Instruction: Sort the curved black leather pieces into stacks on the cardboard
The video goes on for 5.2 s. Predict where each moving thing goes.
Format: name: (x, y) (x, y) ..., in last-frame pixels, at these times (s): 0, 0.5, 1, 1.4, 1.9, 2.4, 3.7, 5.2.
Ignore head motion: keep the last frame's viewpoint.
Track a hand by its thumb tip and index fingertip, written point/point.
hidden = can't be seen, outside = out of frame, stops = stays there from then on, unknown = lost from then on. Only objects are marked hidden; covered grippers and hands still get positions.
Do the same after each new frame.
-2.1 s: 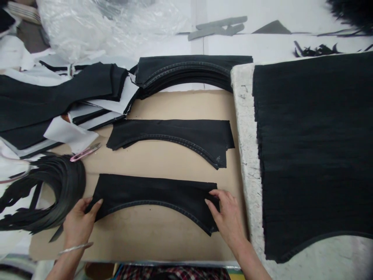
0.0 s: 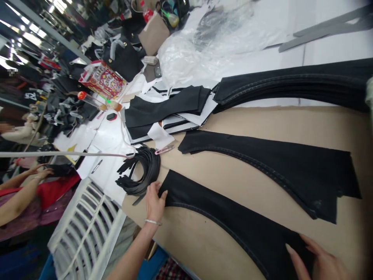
curved black leather piece: (224, 212) (225, 210) (221, 211) (217, 209) (222, 211) (228, 207) (224, 204) (221, 202)
left hand: (164, 190)/(161, 184) (173, 196)/(177, 187) (174, 195)/(175, 184) (178, 190)/(180, 180) (182, 183)/(186, 181) (189, 177)/(194, 171) (215, 216)/(234, 212) (208, 192)/(216, 186)

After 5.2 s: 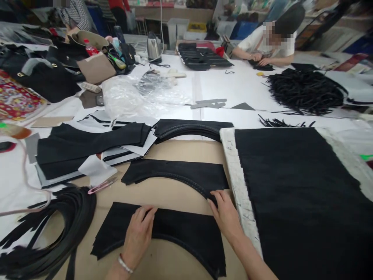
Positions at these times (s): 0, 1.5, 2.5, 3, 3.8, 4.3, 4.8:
curved black leather piece: (174, 171) (173, 171) (165, 204) (158, 220) (151, 246) (155, 232) (156, 233)
left hand: (151, 217)/(158, 209) (191, 198)/(201, 187) (144, 192)/(163, 187) (109, 194)/(122, 187) (81, 253)/(84, 240) (99, 242)/(97, 236) (105, 242)/(98, 237)
right hand: (212, 201)/(211, 195) (206, 187)/(205, 189) (187, 242)/(197, 214) unknown

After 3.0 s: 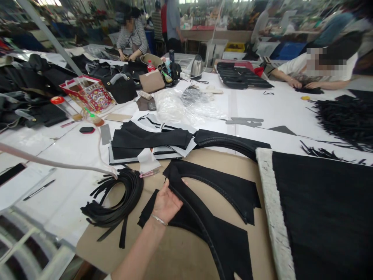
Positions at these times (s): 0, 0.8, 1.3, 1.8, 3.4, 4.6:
curved black leather piece: (201, 213) (193, 233) (193, 224) (194, 225) (197, 224) (201, 223)
left hand: (169, 181)/(177, 178) (143, 219)/(141, 211) (151, 216)/(146, 211) (152, 218)/(146, 213) (148, 211)/(147, 213) (179, 231)/(188, 224)

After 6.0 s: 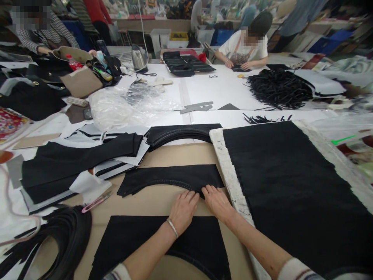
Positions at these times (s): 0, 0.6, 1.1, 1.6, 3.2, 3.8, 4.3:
curved black leather piece: (170, 177) (168, 162) (169, 180) (159, 246) (158, 250) (159, 255) (162, 248)
left hand: (194, 205)/(199, 195) (192, 189)/(193, 183) (144, 174)/(148, 169) (102, 215)/(120, 210) (102, 268)/(100, 262) (97, 268)/(98, 265) (105, 261)/(97, 263)
right hand: (208, 195)/(205, 195) (204, 157)/(205, 162) (225, 211)/(212, 209) outside/(217, 267) (214, 255)/(219, 244) (212, 263)/(218, 260) (212, 258)/(218, 248)

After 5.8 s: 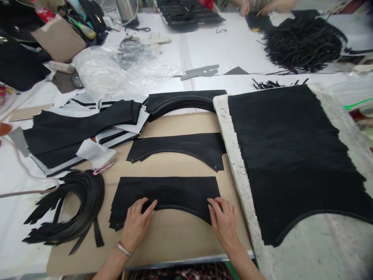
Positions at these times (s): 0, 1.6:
left hand: (149, 212)/(156, 201) (124, 196)/(119, 195)
right hand: (211, 208)/(208, 200) (216, 193)/(219, 188)

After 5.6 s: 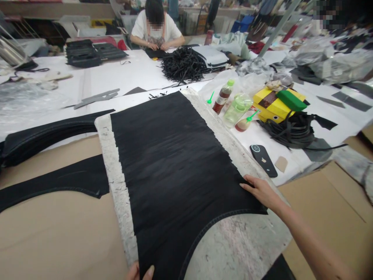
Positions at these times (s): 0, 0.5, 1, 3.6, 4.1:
curved black leather piece: (201, 214) (220, 207) (204, 210) hidden hidden

